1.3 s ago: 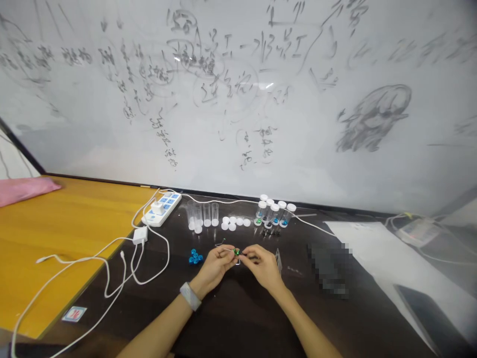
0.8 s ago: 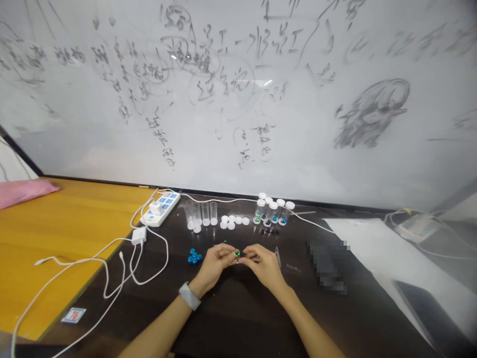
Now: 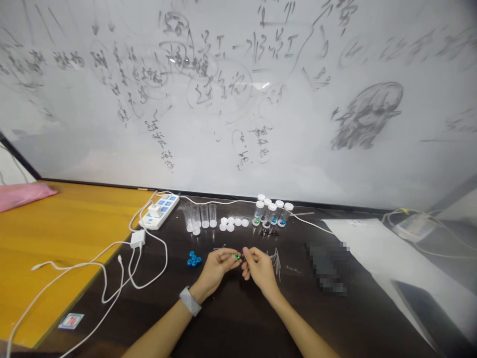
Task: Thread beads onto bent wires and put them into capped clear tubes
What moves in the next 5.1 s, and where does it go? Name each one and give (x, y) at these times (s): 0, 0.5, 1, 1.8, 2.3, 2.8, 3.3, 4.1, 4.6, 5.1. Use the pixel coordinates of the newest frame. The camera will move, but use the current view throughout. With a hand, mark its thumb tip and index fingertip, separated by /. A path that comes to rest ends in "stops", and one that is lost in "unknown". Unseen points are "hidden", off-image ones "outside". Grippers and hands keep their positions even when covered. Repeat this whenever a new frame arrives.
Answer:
right hand: (244, 248)/(243, 259) (244, 251)/(242, 271) (243, 257)/(241, 262) (241, 262)/(240, 258) (244, 258)/(244, 266) (240, 263)/(240, 258) (243, 258)/(243, 267) (244, 258)/(245, 269) (241, 263)/(242, 259) (244, 259)/(243, 267)

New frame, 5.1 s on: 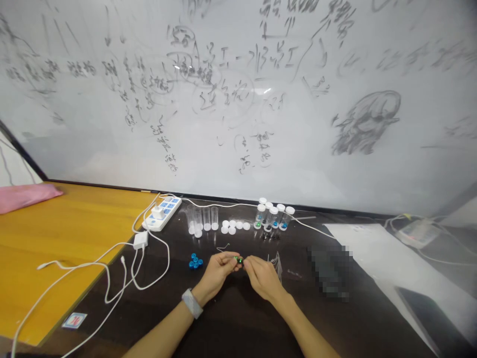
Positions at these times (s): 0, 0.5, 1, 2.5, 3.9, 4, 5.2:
green bead: (239, 261) (239, 259) (239, 260) (239, 262) (239, 262) (239, 261) (246, 269)
thin metal wire: (225, 250) (225, 249) (225, 249) (225, 251) (226, 251) (226, 250) (250, 257)
left hand: (238, 259)/(240, 256) (238, 259)/(240, 255) (238, 259)/(240, 256) (239, 261)/(242, 258) (238, 260)/(241, 256) (238, 260)/(241, 257) (198, 223)/(194, 211)
right hand: (246, 262)/(245, 270) (242, 266)/(243, 261) (246, 263)/(246, 270) (244, 267)/(242, 263) (242, 264)/(241, 268) (242, 264)/(241, 270) (254, 250)/(250, 251)

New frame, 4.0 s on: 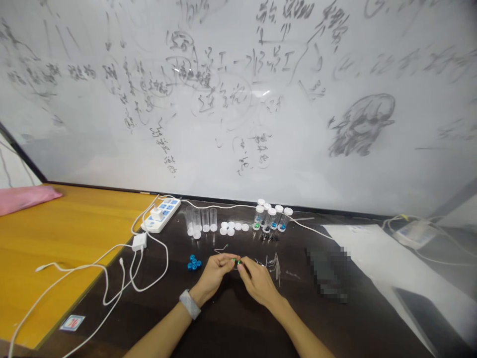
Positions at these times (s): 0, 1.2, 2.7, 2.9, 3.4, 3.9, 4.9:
green bead: (238, 263) (244, 270) (255, 250) (252, 251) (237, 258) (227, 266) (223, 264)
thin metal wire: (224, 252) (249, 258) (264, 247) (262, 248) (246, 257) (236, 263) (234, 259)
clear plastic tube: (196, 225) (196, 226) (227, 267) (234, 262) (230, 260) (231, 264) (230, 260)
left hand: (237, 261)/(239, 258) (197, 225)/(193, 213) (239, 255)/(242, 251) (242, 270)/(246, 252) (240, 269)/(238, 253) (242, 275)/(242, 255) (240, 269)/(239, 251)
right hand: (240, 265)/(240, 271) (253, 251)/(248, 252) (274, 240)/(271, 237) (272, 241)/(268, 240) (251, 255)/(247, 252) (247, 262)/(242, 266) (249, 257)/(242, 257)

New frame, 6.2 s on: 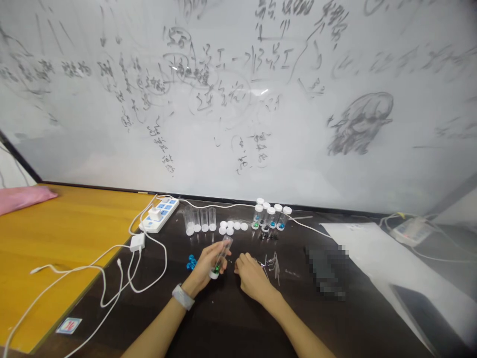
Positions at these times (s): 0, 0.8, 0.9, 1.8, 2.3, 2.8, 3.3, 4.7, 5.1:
green bead: (216, 270) (220, 287) (219, 286) (217, 271) (219, 276) (220, 280) (219, 282) (272, 229) (273, 229)
thin metal wire: (222, 255) (232, 277) (232, 275) (223, 257) hidden hidden hidden hidden hidden
clear plastic tube: (221, 258) (229, 279) (228, 277) (222, 259) (226, 264) (229, 269) (228, 269) (275, 221) (274, 225)
white tube cap: (230, 231) (230, 231) (230, 231) (230, 232) (241, 250) (243, 251) (241, 252) (279, 213) (279, 213)
left hand: (224, 244)/(231, 241) (238, 265)/(241, 284) (237, 263)/(240, 280) (223, 243)/(232, 249) (232, 251)/(238, 254) (235, 256)/(243, 255) (235, 255)/(241, 265) (226, 246)/(232, 252) (210, 235)/(216, 241)
right hand: (241, 269)/(237, 272) (244, 261)/(246, 268) (245, 258)/(245, 264) (231, 240)/(228, 238) (242, 255)/(242, 245) (244, 256)/(239, 247) (242, 255)/(236, 250) (278, 218)/(275, 210) (270, 224)/(266, 216)

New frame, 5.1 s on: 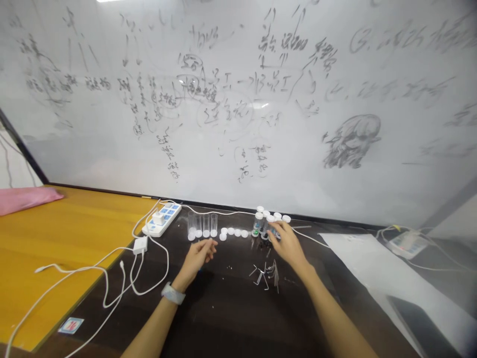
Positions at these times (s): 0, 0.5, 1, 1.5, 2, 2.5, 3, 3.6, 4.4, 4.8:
blue bead: hidden (198, 268) (220, 252) (232, 259) (232, 261) (233, 261) (234, 264) (242, 282) (241, 286) (242, 275)
thin metal wire: hidden hidden hidden hidden hidden (273, 276) (269, 268) (249, 271) (247, 276) (243, 261)
left hand: (213, 239)/(218, 245) (200, 272)/(201, 266) (221, 247)/(221, 249) (233, 258)/(235, 253) (233, 258)/(234, 255) (234, 261)/(233, 257) (235, 262)/(236, 259) (243, 280)/(249, 281) (241, 282)/(248, 284) (243, 277)/(246, 275)
right hand: (271, 231)/(267, 223) (250, 259)/(244, 257) (274, 260)/(271, 260) (273, 275)/(270, 279) (272, 277)/(270, 277) (274, 277)/(271, 277) (267, 266)/(268, 272) (254, 261)/(247, 265) (252, 269)/(245, 272) (242, 266)/(244, 270)

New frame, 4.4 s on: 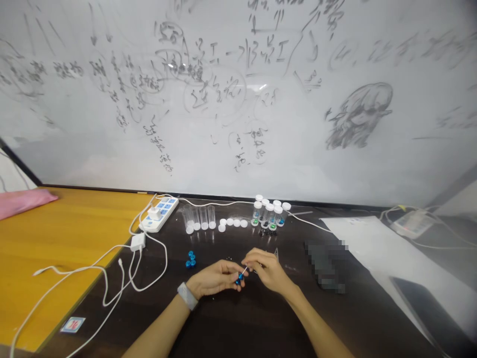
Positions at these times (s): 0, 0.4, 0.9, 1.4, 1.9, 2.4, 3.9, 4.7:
blue bead: (239, 278) (240, 267) (241, 265) (240, 264) (241, 265) (241, 265) (230, 249) (236, 255)
thin metal wire: (245, 268) (241, 254) (245, 257) (245, 255) (244, 252) (243, 248) (229, 237) (236, 241)
left hand: (240, 275)/(247, 275) (241, 270)/(245, 267) (242, 270)/(245, 263) (243, 269)/(244, 263) (243, 270)/(245, 265) (242, 271)/(245, 263) (232, 255)/(233, 246) (239, 262)/(239, 250)
right hand: (250, 261)/(243, 264) (240, 259)/(242, 262) (244, 254)/(242, 255) (242, 257)/(240, 258) (241, 256)/(240, 260) (240, 255)/(239, 260) (237, 251)/(234, 256) (242, 253)/(238, 256)

